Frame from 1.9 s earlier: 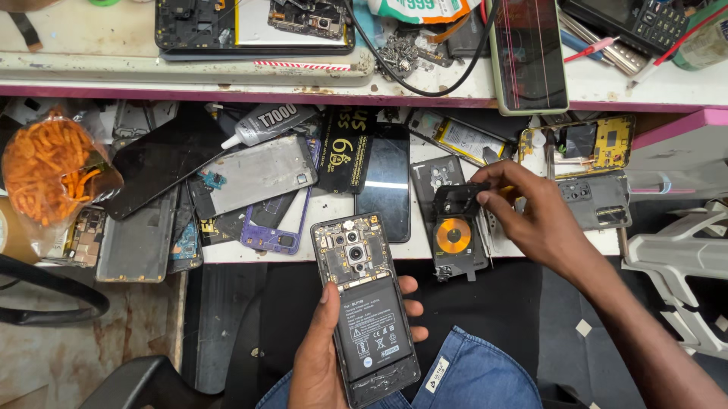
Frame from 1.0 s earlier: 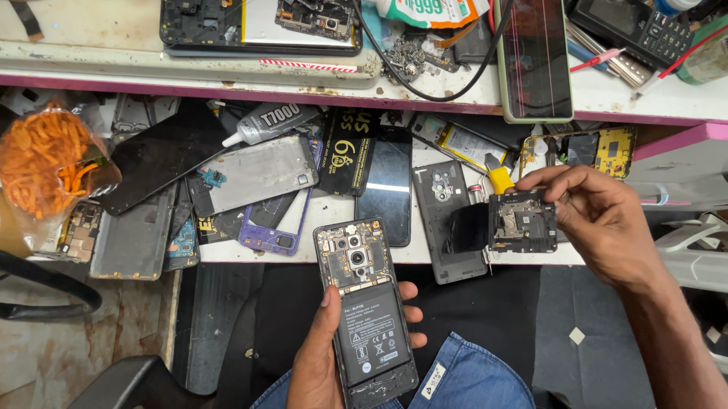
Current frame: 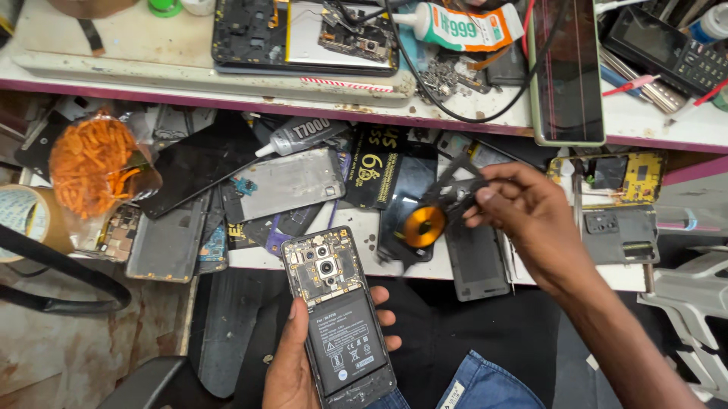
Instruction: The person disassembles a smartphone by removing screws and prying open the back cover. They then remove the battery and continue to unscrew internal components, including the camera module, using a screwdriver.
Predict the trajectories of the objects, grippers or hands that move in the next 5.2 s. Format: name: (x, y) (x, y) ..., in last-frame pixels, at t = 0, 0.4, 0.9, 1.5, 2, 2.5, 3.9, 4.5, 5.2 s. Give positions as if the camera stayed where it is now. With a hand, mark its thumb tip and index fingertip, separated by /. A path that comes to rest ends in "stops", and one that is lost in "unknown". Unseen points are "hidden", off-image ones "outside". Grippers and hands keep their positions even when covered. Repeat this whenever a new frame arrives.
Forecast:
opened smartphone with exposed battery: (338, 319) (336, 318) (345, 321) (354, 323) (359, 325) (368, 330) (380, 341) (405, 360) (374, 335)
black motherboard cover with copper charging coil: (436, 212) (486, 247) (586, 364) (655, 406) (533, 338) (549, 357) (424, 235) (411, 221) (426, 225)
left hand: (290, 301)/(345, 269) (279, 308)/(342, 274) (289, 309)/(351, 269) (293, 316)/(359, 273) (299, 309)/(367, 275) (309, 315)/(377, 280) (314, 331)/(403, 288) (325, 345)/(434, 296) (302, 330)/(390, 286)
right hand: (484, 195)/(482, 180) (533, 205)/(531, 207) (677, 315)/(698, 316) (716, 363)/(703, 328) (597, 298)/(575, 253) (619, 304)/(584, 263) (452, 207)/(443, 194) (451, 208)/(444, 188) (545, 194)/(544, 192)

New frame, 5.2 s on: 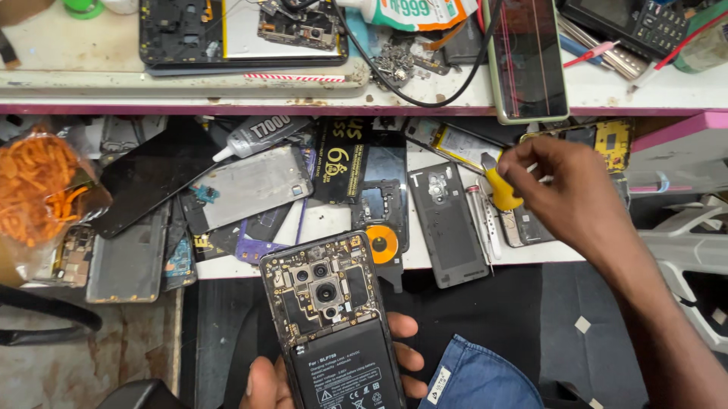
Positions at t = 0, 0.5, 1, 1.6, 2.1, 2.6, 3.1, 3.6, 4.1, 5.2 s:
opened smartphone with exposed battery: (336, 337) (372, 332) (372, 330) (372, 316) (377, 323) (378, 319) (363, 286) (359, 286) (360, 287) (369, 288)
silver precision screwdriver with red cap: (480, 225) (480, 225) (487, 208) (544, 256) (515, 244) (526, 242) (522, 321) (511, 343) (506, 343) (500, 363)
left hand: (254, 344)/(352, 282) (305, 337)/(392, 285) (311, 330)/(394, 286) (313, 306)/(394, 282) (321, 312)/(394, 286) (331, 300)/(390, 275) (311, 269)/(383, 243) (302, 270)/(380, 243) (303, 273)/(379, 244) (326, 276)/(400, 259)
right hand: (507, 166)/(506, 163) (475, 211)/(486, 212) (478, 202)/(491, 207) (525, 260)/(542, 248) (493, 249)/(501, 240) (506, 242)/(523, 232) (533, 303)/(571, 290) (523, 330)/(557, 306) (514, 330)/(544, 308) (497, 392)/(519, 341)

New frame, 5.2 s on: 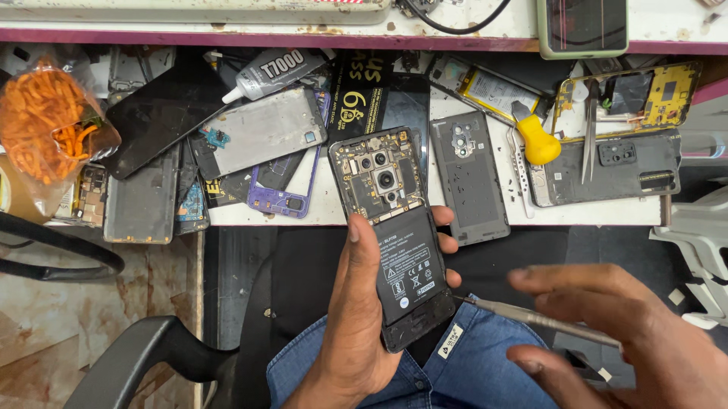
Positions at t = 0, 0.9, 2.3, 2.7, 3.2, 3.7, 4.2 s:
silver precision screwdriver with red cap: (548, 322) (542, 317) (547, 338) (546, 326) (559, 192) (537, 182) (535, 175)
left hand: (347, 219)/(428, 210) (330, 220)/(420, 210) (321, 224)/(436, 222) (321, 221)/(430, 216) (330, 224)/(420, 214) (334, 223)/(420, 217) (338, 222)/(423, 219)
right hand: (524, 355)/(556, 305) (496, 337)/(536, 283) (510, 330)/(543, 299) (501, 318)/(562, 302) (563, 193)/(571, 193) (528, 182)/(535, 181) (537, 178)/(547, 176)

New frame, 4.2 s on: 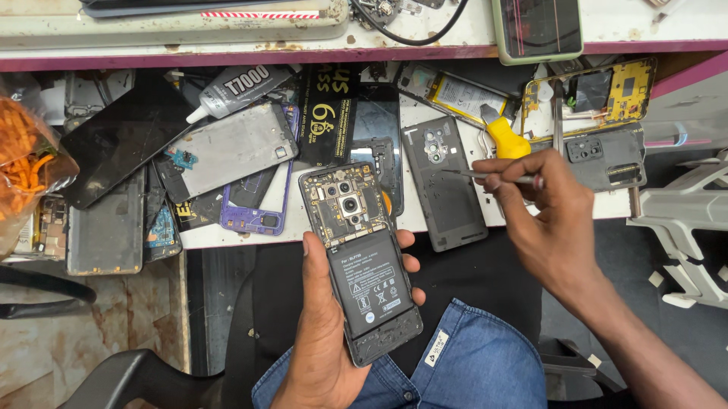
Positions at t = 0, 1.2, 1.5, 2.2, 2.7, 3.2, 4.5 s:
opened smartphone with exposed battery: (361, 261) (344, 243) (347, 243) (350, 243) (366, 248) (371, 246) (352, 253)
silver precision screwdriver with red cap: (497, 176) (494, 257) (491, 257) (500, 307) (493, 320) (512, 328) (477, 178)
left hand: (300, 241)/(389, 229) (256, 222)/(369, 191) (263, 224)/(374, 194) (290, 232)/(391, 211) (312, 237)/(406, 218) (316, 233)/(407, 220) (300, 231)/(374, 217)
right hand: (499, 179)/(508, 176) (511, 241)/(507, 237) (506, 243)/(502, 238) (489, 296)/(508, 279) (453, 370)/(510, 279) (453, 315)/(482, 285) (478, 181)/(483, 172)

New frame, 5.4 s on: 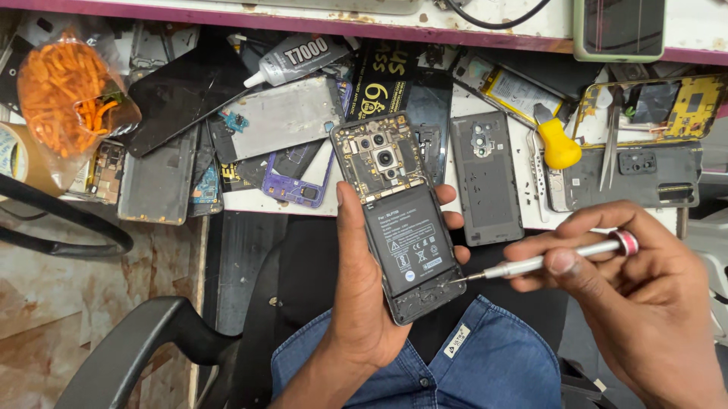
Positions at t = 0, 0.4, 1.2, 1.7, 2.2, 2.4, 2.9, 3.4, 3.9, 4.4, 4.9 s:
opened smartphone with exposed battery: (398, 218) (402, 219) (403, 220) (405, 220) (412, 225) (421, 224) (425, 225) (423, 235) (415, 234) (407, 232) (405, 221)
silver precision screwdriver with red cap: (548, 260) (533, 265) (526, 268) (537, 309) (526, 308) (534, 304) (530, 309) (520, 312) (592, 267) (536, 203) (566, 226)
left hand: (332, 192)/(440, 192) (339, 195)/(446, 197) (340, 197)/(446, 200) (358, 202)/(436, 194) (365, 199)/(448, 202) (371, 203)/(454, 202) (377, 200)/(464, 210) (377, 206)/(449, 210) (371, 204)/(434, 199) (363, 201)/(430, 198) (359, 194)/(425, 185)
right hand: (559, 250)/(559, 232) (541, 257)/(538, 240) (538, 261)/(533, 245) (527, 305)/(545, 285) (506, 343)/(532, 282) (509, 315)/(534, 275) (498, 355)/(519, 284) (488, 314)/(538, 296) (574, 253)/(617, 256) (533, 207)/(540, 203) (574, 219)/(587, 218)

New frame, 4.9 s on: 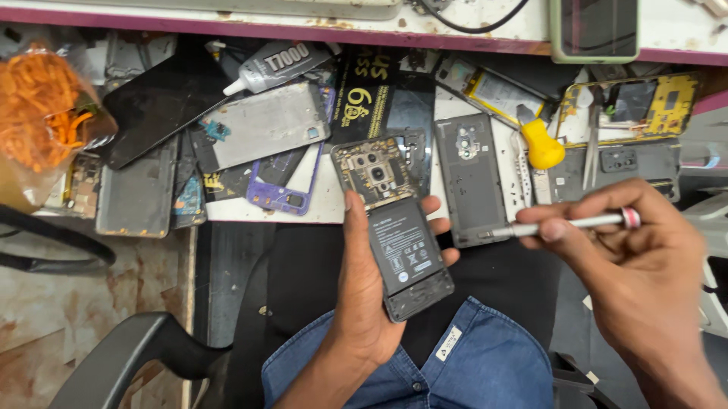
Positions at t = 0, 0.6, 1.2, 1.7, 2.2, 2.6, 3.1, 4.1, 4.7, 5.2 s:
opened smartphone with exposed battery: (392, 226) (392, 227) (394, 228) (393, 230) (397, 230) (401, 229) (402, 229) stops
silver precision screwdriver with red cap: (552, 226) (483, 271) (482, 272) (485, 270) (508, 290) (515, 301) (522, 301) (501, 281) (506, 279) (495, 279)
left hand: (344, 201)/(411, 189) (341, 199)/(440, 199) (339, 202)/(442, 202) (343, 203)/(441, 201) (350, 204)/(437, 197) (350, 205)/(435, 195) (350, 202)/(441, 198) (343, 201)/(448, 203) stops
right hand: (559, 220)/(572, 218) (503, 261)/(502, 261) (497, 260)/(496, 258) (501, 258)/(500, 251) (504, 284)/(530, 271) (511, 291)/(541, 281) (518, 290)/(551, 281) (511, 269)/(517, 255) (513, 260)/(519, 249) (508, 265)/(513, 250)

